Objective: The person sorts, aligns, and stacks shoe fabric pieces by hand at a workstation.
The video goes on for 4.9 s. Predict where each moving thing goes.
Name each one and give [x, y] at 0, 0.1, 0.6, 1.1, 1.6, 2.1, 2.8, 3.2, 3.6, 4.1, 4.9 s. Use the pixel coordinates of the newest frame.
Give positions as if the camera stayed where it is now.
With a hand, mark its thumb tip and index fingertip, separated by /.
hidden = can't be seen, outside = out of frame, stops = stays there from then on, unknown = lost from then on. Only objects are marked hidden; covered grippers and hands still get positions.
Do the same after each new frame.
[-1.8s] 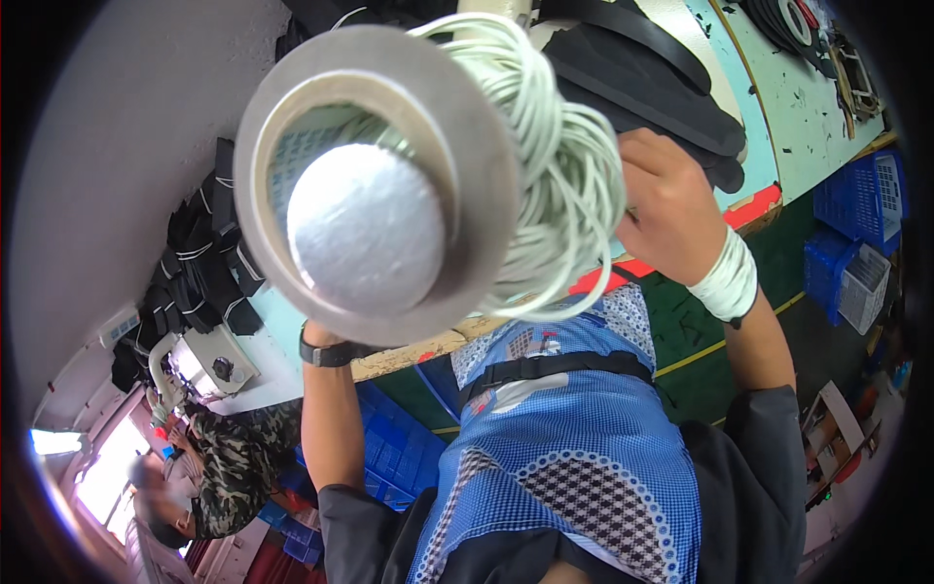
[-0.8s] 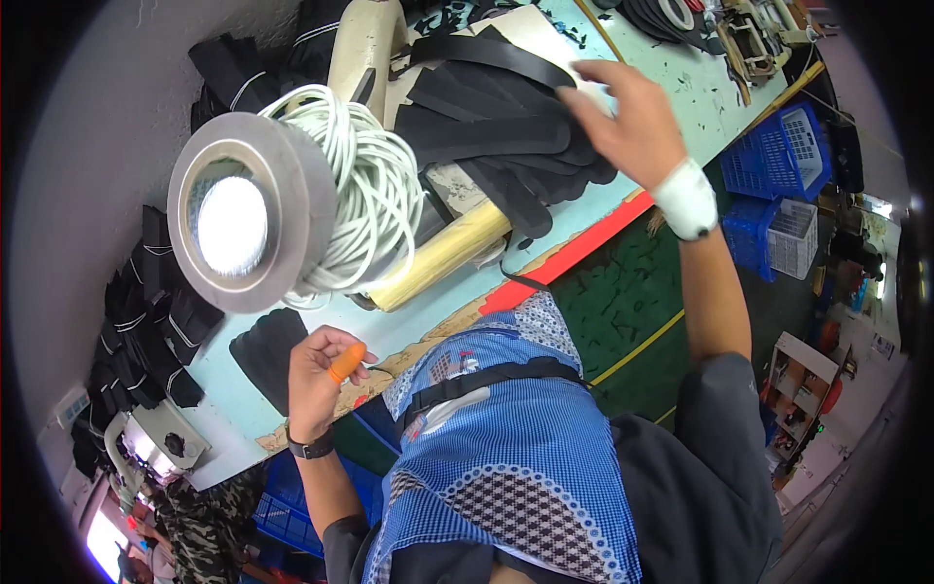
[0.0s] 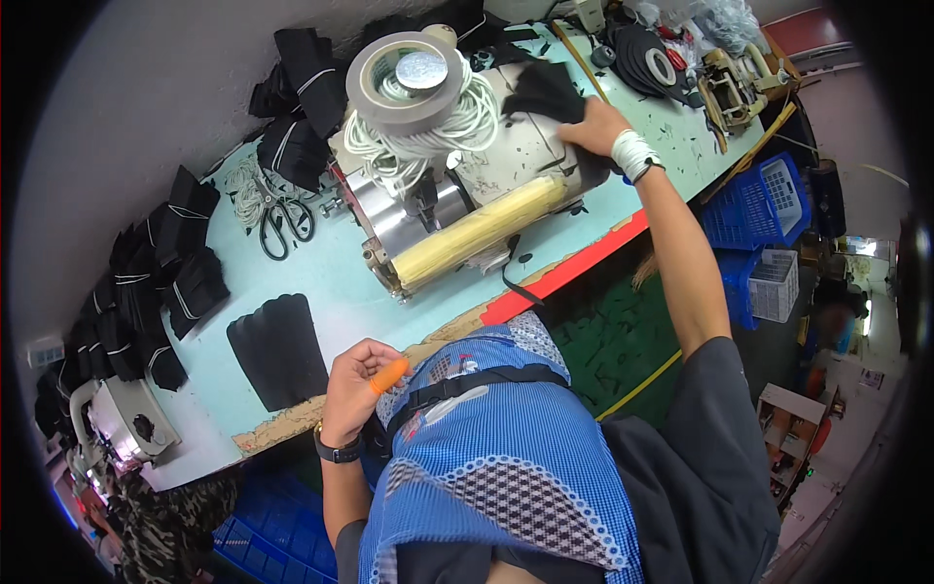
bundle of black fabric strips: [558, 105] [604, 118] [602, 338] [574, 303] [532, 354] [594, 266] [405, 363] [341, 356] [343, 333] [437, 372] [464, 312]
single black fabric strip: hidden hidden [557, 97] [557, 97] [556, 106] [651, 212] hidden hidden hidden hidden hidden
left hand: [402, 364]/[400, 358] [409, 364]/[409, 361] [489, 336]/[478, 312] [582, 294]/[577, 277] [540, 329]/[528, 319] [617, 278]/[591, 264] [402, 352]/[401, 326] [349, 347]/[360, 318] [357, 331]/[390, 302] [438, 355]/[480, 327] [470, 364]/[452, 321]
right hand: [560, 134]/[587, 106] [607, 137]/[628, 127] [589, 337]/[591, 325] [561, 337]/[549, 309] [549, 129]/[543, 118] [672, 207]/[670, 210] [429, 137]/[416, 111] [588, 150]/[580, 129] [512, 285]/[508, 247] [470, 260]/[459, 219] [477, 270]/[455, 241]

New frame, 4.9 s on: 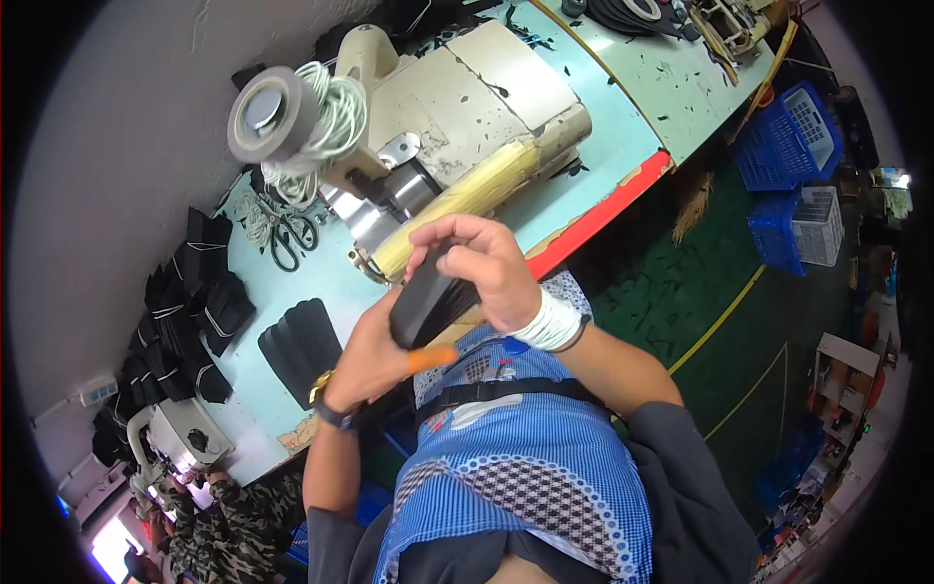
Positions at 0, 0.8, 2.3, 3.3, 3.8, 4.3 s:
bundle of black fabric strips: [432, 299] [464, 350] hidden hidden hidden [369, 329]
left hand: [453, 351]/[437, 308] [439, 377]/[449, 347] [302, 244]/[323, 248] [333, 301]/[339, 288] [342, 297]/[344, 294] [336, 309]/[336, 299]
right hand: [438, 255]/[415, 228] [635, 198]/[639, 199] [513, 200]/[509, 192] [501, 191]/[488, 179] [505, 177]/[490, 164] [458, 205]/[452, 200]

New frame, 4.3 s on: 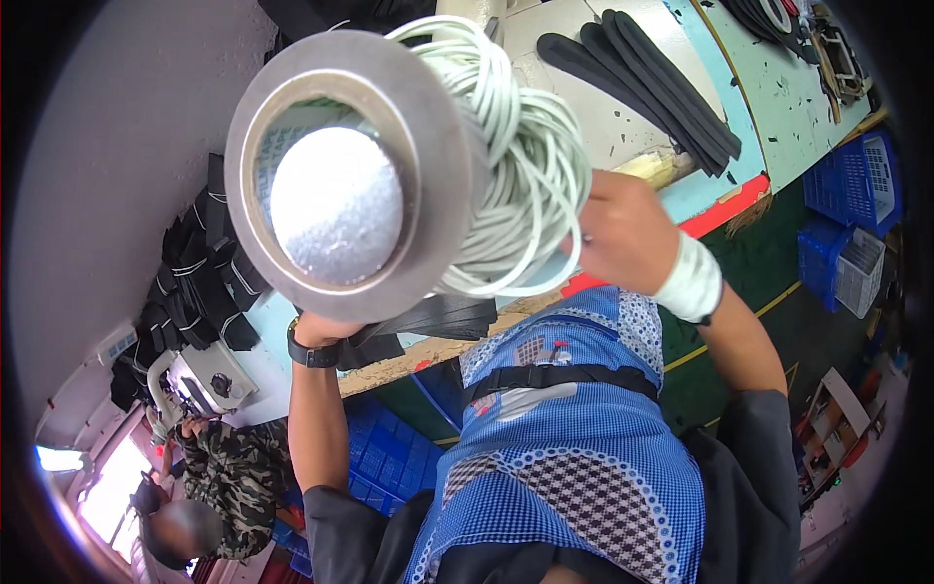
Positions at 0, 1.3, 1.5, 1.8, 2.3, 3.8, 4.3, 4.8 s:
bundle of black fabric strips: [430, 317] [434, 312] [432, 308] [441, 297] hidden [465, 305] [467, 303] hidden
left hand: [395, 292]/[393, 276] [419, 291]/[430, 267] [417, 290]/[431, 274] [423, 273]/[433, 237] [392, 283]/[384, 254] [404, 271]/[415, 239] [387, 257]/[393, 235] [384, 248]/[395, 238]
right hand: [571, 215]/[565, 208] [586, 184]/[587, 177] [708, 238]/[714, 226] [601, 231]/[609, 215] [621, 160]/[607, 122] [566, 192]/[560, 168] [575, 195]/[566, 156] [566, 187]/[570, 158]

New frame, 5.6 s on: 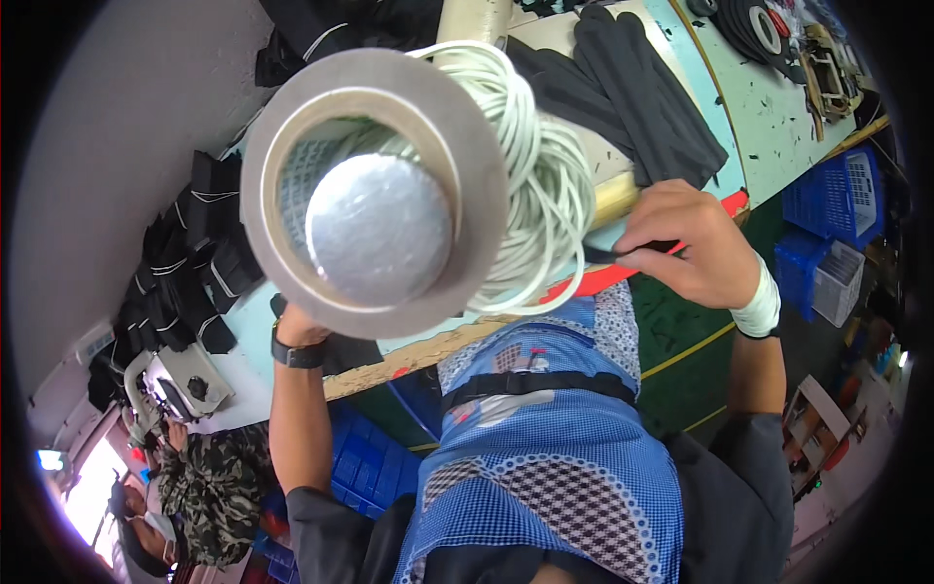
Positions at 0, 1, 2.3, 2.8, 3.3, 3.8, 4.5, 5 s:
pile of black fabric strips: [635, 99] [635, 99] [635, 99] [635, 99] [635, 99] [608, 79] [649, 55] [691, 142]
left hand: [355, 281]/[350, 239] [366, 274]/[379, 241] [370, 261]/[366, 261] [379, 263]/[374, 269] [401, 254]/[409, 268] [475, 346]/[466, 367] [578, 341]/[571, 345] [546, 328]/[534, 330]
right hand: [623, 256]/[620, 244] [610, 177]/[609, 157] [578, 230]/[572, 209] [718, 201]/[727, 185] [588, 209]/[586, 190] [617, 119]/[668, 84] [653, 86]/[675, 40] [700, 157]/[707, 138]

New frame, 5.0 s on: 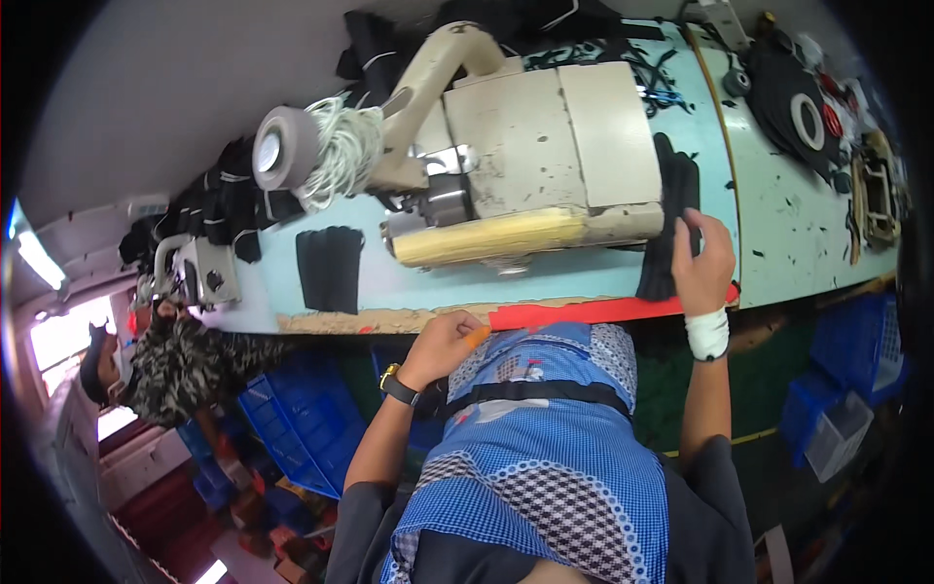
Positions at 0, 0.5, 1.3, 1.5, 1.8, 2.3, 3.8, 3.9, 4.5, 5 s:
stack of black fabric pieces: [330, 269] [330, 269] [330, 269] [330, 269] [330, 269] [308, 265] [376, 381] [373, 376] [326, 301] [320, 292]
pile of black fabric strips: [673, 212] [660, 269] stops
left hand: [485, 334]/[478, 334] [399, 316]/[398, 316] [424, 173]/[413, 166] [420, 168]/[416, 165] [372, 252]/[327, 221] [345, 278]/[305, 264] [380, 409]/[395, 376] [378, 402]/[394, 369] [332, 331]/[351, 311] [330, 320]/[337, 305]
right hand: [667, 223]/[679, 206] [553, 159]/[550, 154] [535, 275]/[543, 279] [557, 275]/[561, 275] [566, 265]/[583, 270] [556, 270]/[565, 278] [514, 270]/[519, 273] [515, 270]/[520, 272] [540, 292]/[544, 289] [573, 283]/[578, 281]

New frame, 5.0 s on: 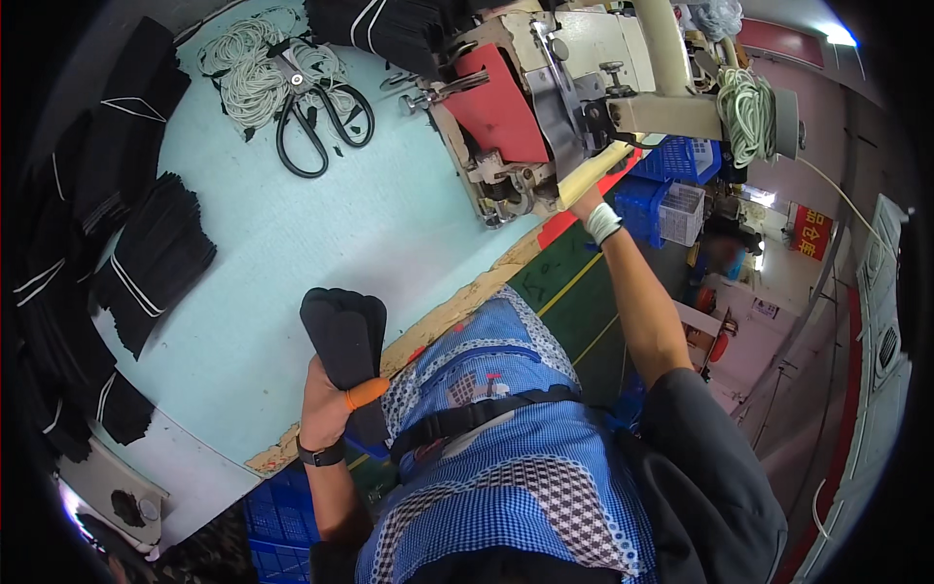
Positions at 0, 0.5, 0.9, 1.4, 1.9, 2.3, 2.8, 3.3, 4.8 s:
stack of black fabric pieces: [349, 358] [336, 357] [332, 351] [338, 351] [336, 352] [340, 353] [556, 362] [621, 313] [609, 297]
left hand: [386, 381]/[366, 357] [367, 357]/[345, 334] [361, 348]/[345, 336] [365, 349]/[349, 336] [363, 350]/[347, 337] [372, 346]/[356, 325] [517, 365]/[427, 222] [553, 313]/[537, 261] [595, 280]/[558, 247]
right hand: [552, 184]/[551, 181] [548, 193]/[562, 196] [472, 217]/[476, 232] [473, 217]/[492, 227] [473, 212]/[494, 222] [462, 233]/[473, 245] [553, 368]/[501, 384] [629, 348]/[599, 346] [648, 196]/[637, 191]

